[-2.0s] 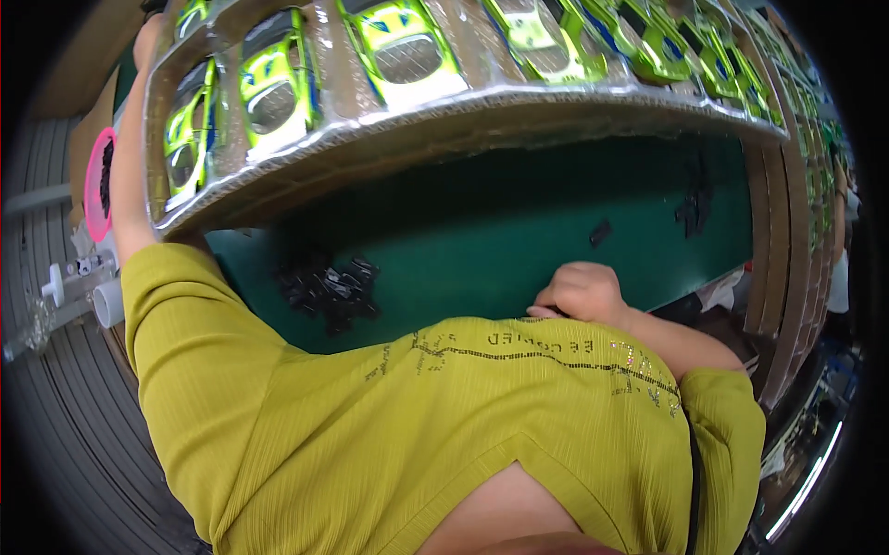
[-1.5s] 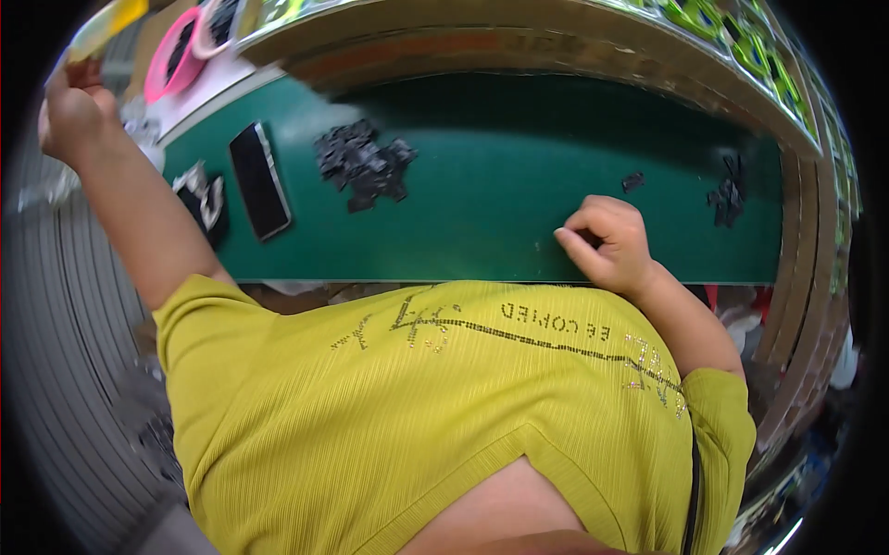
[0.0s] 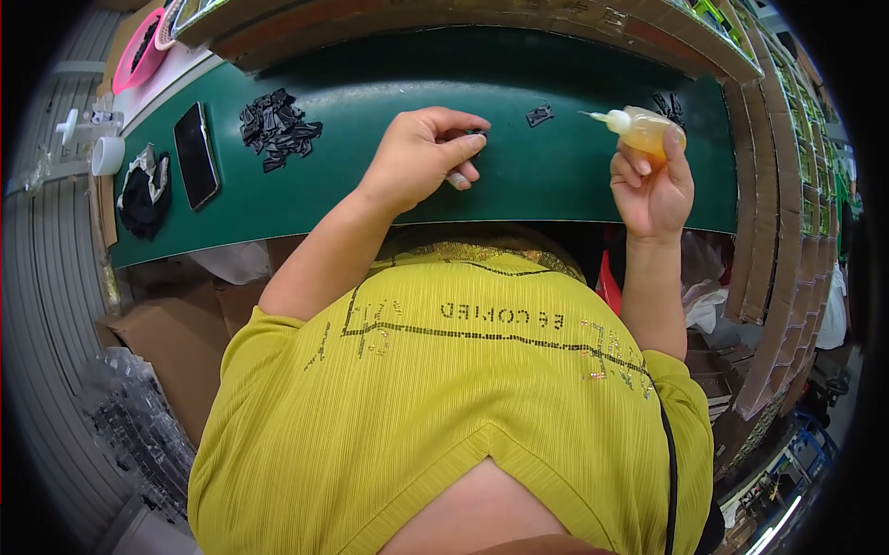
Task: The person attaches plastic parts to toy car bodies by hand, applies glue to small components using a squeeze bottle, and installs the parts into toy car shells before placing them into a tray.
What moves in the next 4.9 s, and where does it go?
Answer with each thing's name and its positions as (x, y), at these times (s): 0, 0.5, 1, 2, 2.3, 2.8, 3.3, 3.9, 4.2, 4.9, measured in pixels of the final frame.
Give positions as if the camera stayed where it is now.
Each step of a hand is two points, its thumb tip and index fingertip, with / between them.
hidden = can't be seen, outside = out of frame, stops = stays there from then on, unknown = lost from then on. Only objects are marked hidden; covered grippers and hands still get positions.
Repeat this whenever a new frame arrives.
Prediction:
yellow glue squeeze bottle: (647, 132) (594, 117) (597, 130) (565, 131) (564, 132) (561, 132) (577, 134) (557, 140) (553, 140) (545, 100)
small black plastic part: (475, 133) (486, 149) (486, 154) (487, 150) (487, 150) (488, 151) (487, 153) (487, 154) (488, 154) (441, 130)
right hand: (663, 141)/(656, 118) (600, 125)/(591, 98) (576, 132)/(595, 111) (534, 134)/(545, 125) (533, 133)/(543, 123) (529, 132)/(542, 125) (552, 137)/(565, 120) (533, 147)/(546, 125) (528, 146)/(540, 128) (566, 86)/(534, 86)

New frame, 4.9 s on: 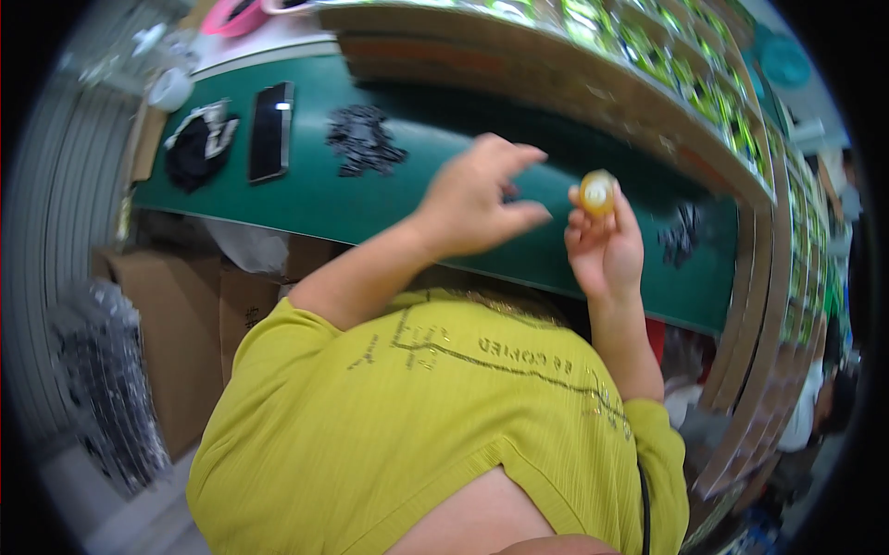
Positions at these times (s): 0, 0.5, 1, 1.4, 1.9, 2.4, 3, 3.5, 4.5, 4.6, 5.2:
yellow glue squeeze bottle: (597, 194) (320, 45) (325, 17) hidden hidden hidden hidden hidden hidden hidden hidden
lime green toy car shell: hidden outside outside outside outside outside outside outside outside (485, 0) (458, 194)
left hand: (532, 208)/(534, 156) (336, 41)/(324, 38) (342, 17)/(324, 17) (361, 12)/(354, 1) outside outside outside outside outside outside (446, 202)/(437, 141)
right hand: (617, 187)/(592, 180) (590, 192)/(578, 187) (596, 209)/(598, 204) (591, 213)/(594, 208) (590, 213)/(594, 211) (585, 216)/(589, 215) (565, 220)/(567, 217) (568, 228)/(569, 224) (571, 219)/(573, 216) (571, 218)/(573, 215) (608, 172)/(603, 159)

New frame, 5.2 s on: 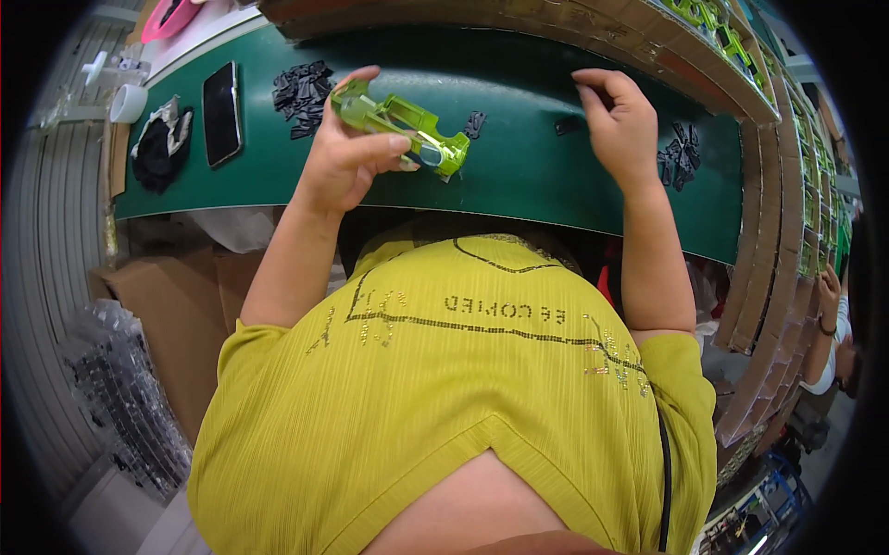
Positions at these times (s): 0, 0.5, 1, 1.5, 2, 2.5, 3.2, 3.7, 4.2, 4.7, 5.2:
small black plastic part: (475, 125) (475, 125) (475, 125) (475, 125) (475, 125) (475, 125) (475, 125) (475, 125) (475, 125) (477, 127) (480, 101)
small black plastic part: (567, 125) (557, 127) (539, 125) (514, 124) (430, 151) (429, 151) hidden hidden hidden hidden hidden
lime green toy car shell: (403, 129) (411, 165) (417, 167) (430, 171) (426, 168) (426, 168) (428, 170) (440, 183) (441, 180) (442, 169) (444, 169)
left hand: (398, 141)/(384, 81) (400, 196)/(380, 144) (397, 168)/(389, 146) (409, 160)/(418, 144) (424, 160)/(421, 141) (428, 163)/(423, 146) (432, 157)/(425, 148) (433, 168)/(431, 155) (437, 207)/(427, 151) (431, 197)/(429, 144) (431, 197)/(430, 142)
right hand: (584, 88)/(577, 76) (566, 135)/(568, 117) (571, 127)/(577, 122) (537, 118)/(535, 114) (465, 158)/(460, 147) (461, 155)/(459, 148) (460, 151)/(460, 144) (467, 166)/(473, 162) (489, 129)/(519, 132) (494, 118)/(506, 103) (496, 114)/(495, 97)

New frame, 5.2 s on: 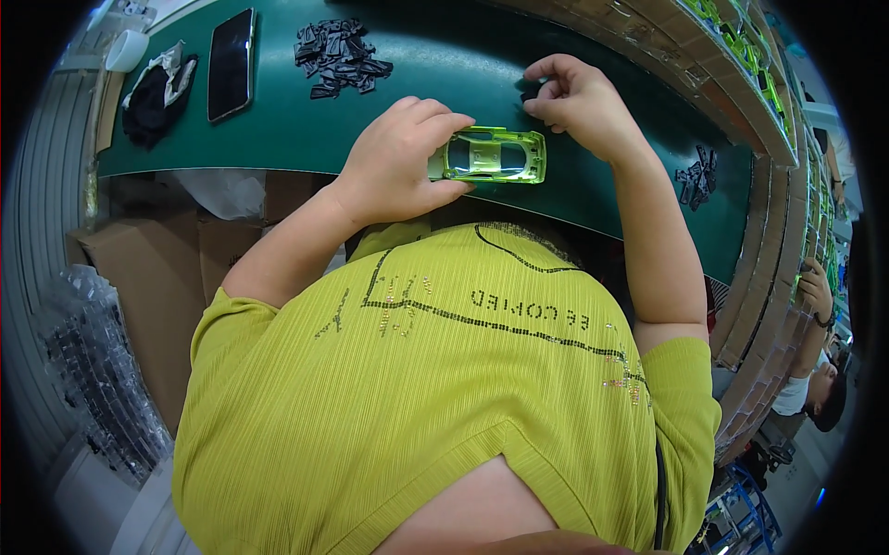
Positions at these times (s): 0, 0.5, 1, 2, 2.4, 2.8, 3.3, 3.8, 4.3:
small black plastic part: (531, 92) (500, 149) (480, 160) (484, 165) (485, 166) (485, 160) hidden hidden hidden
lime green toy car shell: (486, 155) (484, 148) (482, 148) (483, 147) (487, 145) (486, 140) (489, 127) (511, 139) (524, 187)
left hand: (458, 182)/(468, 124) (465, 167)/(484, 114) (467, 167)/(486, 114) (468, 171)/(469, 160) (467, 167)/(471, 161) (464, 165)/(472, 159) (469, 151)/(475, 137) (498, 144)/(499, 123) (496, 114)/(506, 145)
right hand: (533, 107)/(533, 89) (520, 155)/(518, 141) (503, 162)/(498, 156) (512, 166)/(497, 161) (495, 172)/(483, 142) (502, 169)/(481, 132) (526, 152)/(502, 108) (550, 150)/(545, 110) (549, 143)/(545, 129)

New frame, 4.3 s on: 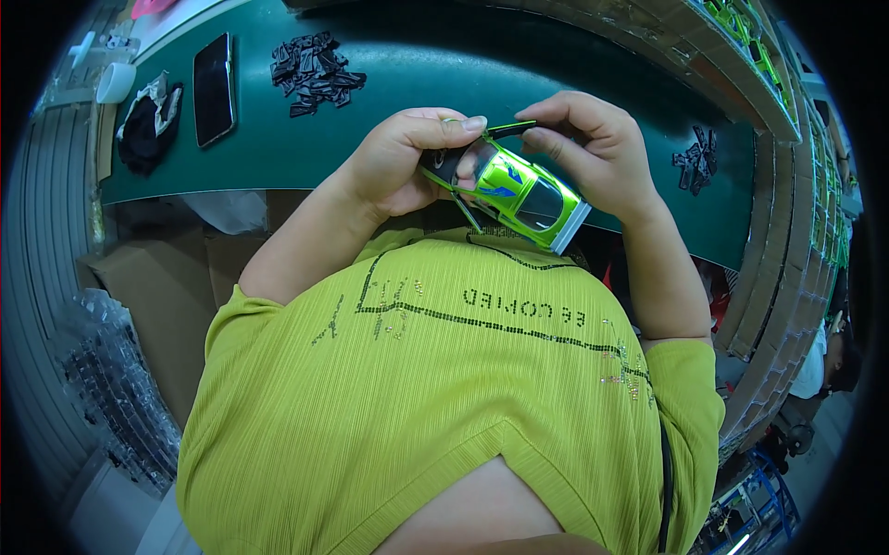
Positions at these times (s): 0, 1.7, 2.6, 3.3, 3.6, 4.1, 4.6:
lime green toy car shell: (506, 186) (508, 193) (522, 142) (513, 103) (530, 113) (525, 106) (527, 133)
left hand: (470, 114)/(483, 145) (480, 116)/(475, 156) (479, 84)/(493, 107) (444, 51)/(449, 67) (462, 64)/(467, 83) (460, 57)/(470, 74) (521, 61)/(516, 93)
right hand: (528, 138)/(524, 124) (531, 143)/(526, 134) (534, 95)/(525, 78) (511, 140)/(489, 153) (509, 146)/(503, 171) (519, 151)/(512, 177) (536, 169)/(555, 83)

